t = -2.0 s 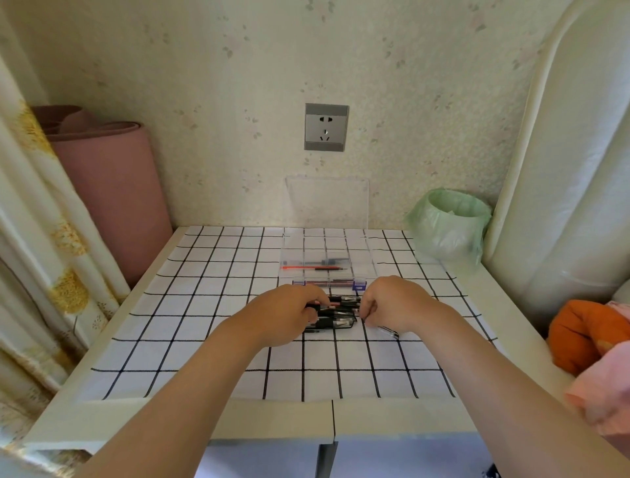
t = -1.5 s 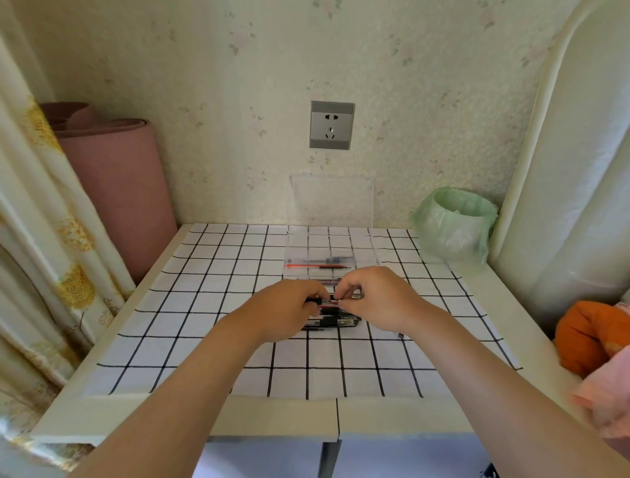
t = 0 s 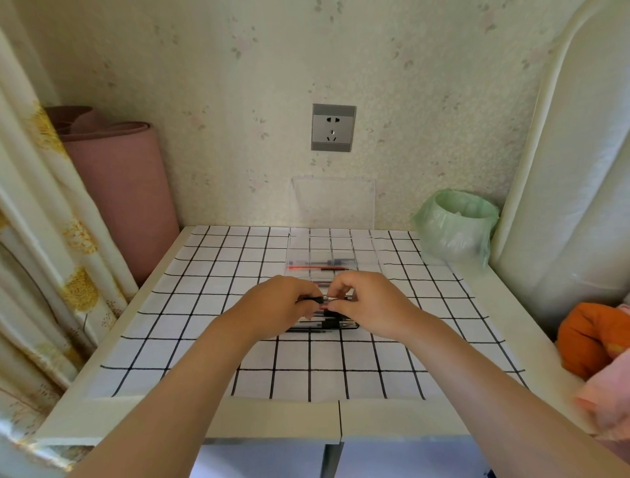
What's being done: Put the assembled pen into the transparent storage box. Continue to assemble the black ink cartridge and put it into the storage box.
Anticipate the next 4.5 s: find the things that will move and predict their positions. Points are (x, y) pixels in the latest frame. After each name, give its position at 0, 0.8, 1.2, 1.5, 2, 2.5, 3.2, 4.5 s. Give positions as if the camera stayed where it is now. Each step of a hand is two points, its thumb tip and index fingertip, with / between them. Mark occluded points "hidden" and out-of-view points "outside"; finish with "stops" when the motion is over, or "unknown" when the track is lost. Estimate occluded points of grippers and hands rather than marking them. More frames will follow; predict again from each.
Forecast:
clear gel pen with black grip: (311, 299) (312, 301) (311, 300) (311, 299) (315, 300) (325, 307) (322, 302) (322, 249)
clear pen cap with black clip: (397, 333) (397, 333) (397, 333) (397, 333) (397, 333) (376, 320) (347, 301) hidden
left hand: (316, 301)/(321, 308) (321, 303)/(327, 306) (319, 303)/(325, 307) (318, 303)/(324, 307) (324, 302)/(329, 304) (334, 308)/(340, 308) (331, 304)/(334, 308) (290, 272)/(282, 244)
right hand: (326, 305)/(327, 298) (329, 308)/(331, 302) (327, 304)/(328, 303) (327, 303)/(325, 302) (375, 292)/(375, 301) (381, 320)/(375, 321) (340, 304)/(333, 300) (347, 249)/(340, 245)

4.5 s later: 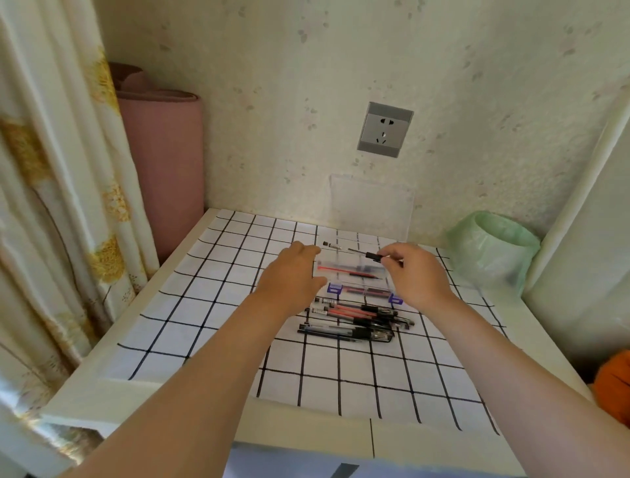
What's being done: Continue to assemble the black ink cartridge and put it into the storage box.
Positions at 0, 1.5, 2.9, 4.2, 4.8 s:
left hand: (326, 273)/(319, 242) (347, 290)/(348, 281) (368, 319)/(368, 331) (369, 322)/(370, 317) (361, 313)/(361, 322)
right hand: (386, 257)/(378, 252) (368, 305)/(359, 306) (372, 319)/(376, 331) (384, 322)/(377, 324) (368, 326)/(366, 310)

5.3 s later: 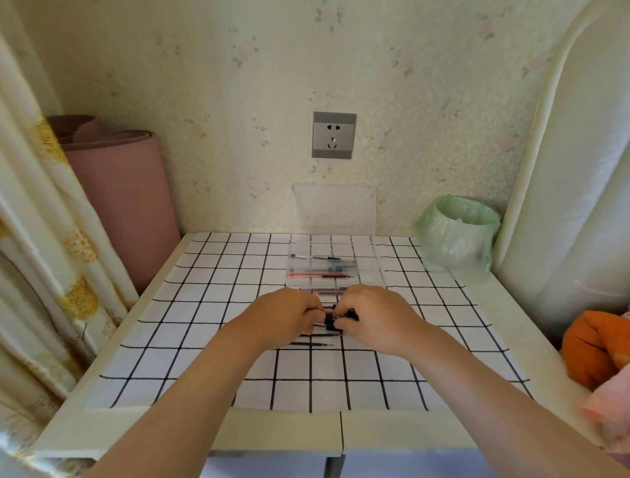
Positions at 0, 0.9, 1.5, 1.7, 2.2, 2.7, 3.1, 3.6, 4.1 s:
clear gel pen with black grip: (326, 313) (324, 312) (292, 312) (265, 307) (305, 309) (302, 325) (302, 323) (294, 284) (294, 288)
thin pen refill: hidden hidden (322, 320) (319, 318) (327, 319) (318, 335) stops
left hand: (323, 309)/(321, 323) (323, 311)/(324, 324) (302, 319)/(307, 321) (278, 316)/(275, 316) (319, 321)/(321, 319) (310, 340)/(309, 340) (311, 338)/(313, 329) (300, 295)/(305, 275) (296, 291)/(303, 273)
right hand: (332, 321)/(333, 315) (329, 317)/(329, 316) (343, 320)/(345, 320) (350, 320)/(351, 320) (331, 321)/(333, 321) (355, 341)/(350, 330) (356, 343)/(356, 336) (343, 269)/(335, 271) (335, 271)/(330, 275)

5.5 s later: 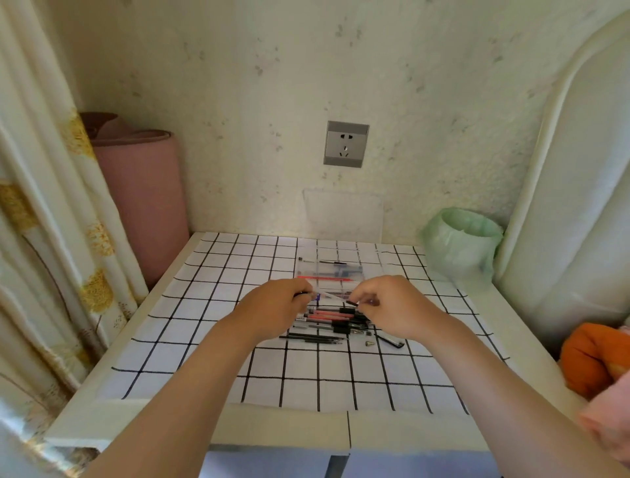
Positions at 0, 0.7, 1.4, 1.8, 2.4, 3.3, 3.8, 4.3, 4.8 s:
clear gel pen with black grip: (299, 294) (326, 307) (333, 307) (331, 311) (332, 315) stops
silver pen tip cone: (369, 343) (369, 343) (369, 343) (369, 343) (368, 344) (352, 322) stops
black ink cartridge: (337, 298) (355, 308) (356, 308) (351, 313) hidden hidden hidden hidden hidden
left hand: (308, 292)/(314, 299) (339, 307)/(351, 308) (343, 307)/(350, 310) (340, 312)/(346, 303) (340, 317)/(351, 318) (341, 320)/(349, 325) stops
right hand: (362, 305)/(347, 300) (375, 308)/(361, 305) (366, 315)/(356, 304) (362, 320)/(348, 303) (370, 346)/(364, 342) (355, 322)/(353, 322) (348, 326)/(346, 318) (347, 328)/(348, 316) (350, 323)/(351, 318)

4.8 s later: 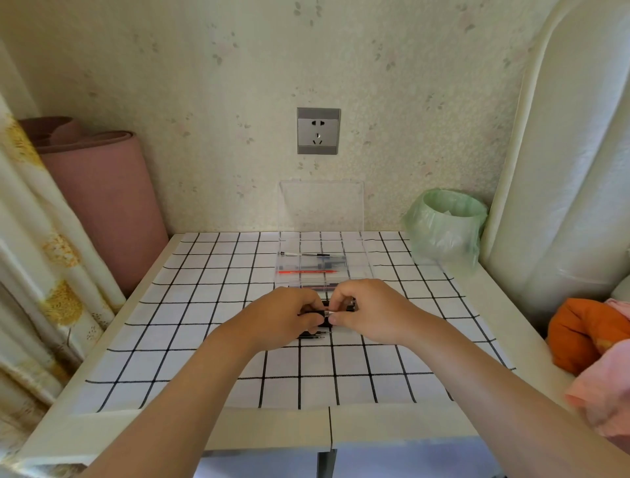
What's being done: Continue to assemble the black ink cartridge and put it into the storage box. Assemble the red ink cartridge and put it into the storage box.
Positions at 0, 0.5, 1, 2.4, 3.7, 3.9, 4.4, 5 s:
clear gel pen with black grip: (314, 312) (315, 313) (314, 313) (316, 310) (301, 308) (299, 299) (311, 247) (301, 256)
clear pen cap with black clip: hidden hidden hidden (360, 308) (315, 310) (314, 301) hidden hidden
left hand: (321, 315)/(325, 320) (322, 316)/(326, 320) (322, 315)/(326, 320) (322, 313)/(327, 317) (303, 308)/(312, 310) (304, 302)/(314, 298) (281, 276)/(270, 252) (284, 279)/(278, 258)
right hand: (328, 316)/(329, 311) (328, 312)/(330, 317) (328, 317)/(326, 313) (348, 317)/(347, 309) (313, 308)/(317, 321) (312, 303)/(307, 304) (337, 242)/(332, 242) (323, 252)/(325, 261)

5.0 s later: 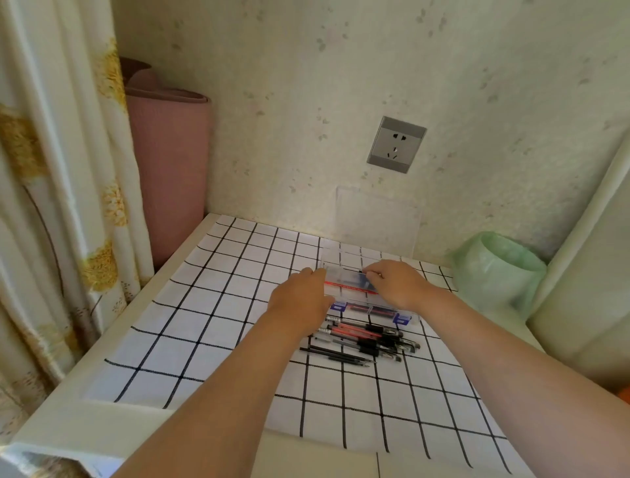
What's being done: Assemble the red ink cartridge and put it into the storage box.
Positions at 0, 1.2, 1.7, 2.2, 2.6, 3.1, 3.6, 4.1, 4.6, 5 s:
clear gel pen with black grip: (349, 270) (368, 272) stops
clear gel pen with black grip: hidden (366, 333) (367, 332) (366, 338) (366, 331) (354, 328) (360, 328) (359, 315) (354, 322) (356, 323)
clear pen cap with black clip: hidden hidden hidden hidden (381, 335) (409, 367) (414, 377) stops
left hand: (333, 291)/(327, 267) (361, 336)/(369, 325) (365, 333)/(368, 335) (365, 341)/(365, 347) (365, 334)/(367, 344) (355, 331)/(357, 331) (361, 329)/(363, 332) (358, 316)/(364, 319) (352, 315)/(352, 327) (352, 315)/(345, 334)
right hand: (373, 272)/(370, 280) (387, 346)/(376, 340) (379, 333)/(374, 342) (373, 342)/(377, 361) (372, 335)/(377, 352) (405, 366)/(386, 351) (390, 339)/(380, 327) (373, 330)/(376, 316) (365, 333)/(365, 313) (366, 335)/(367, 313)

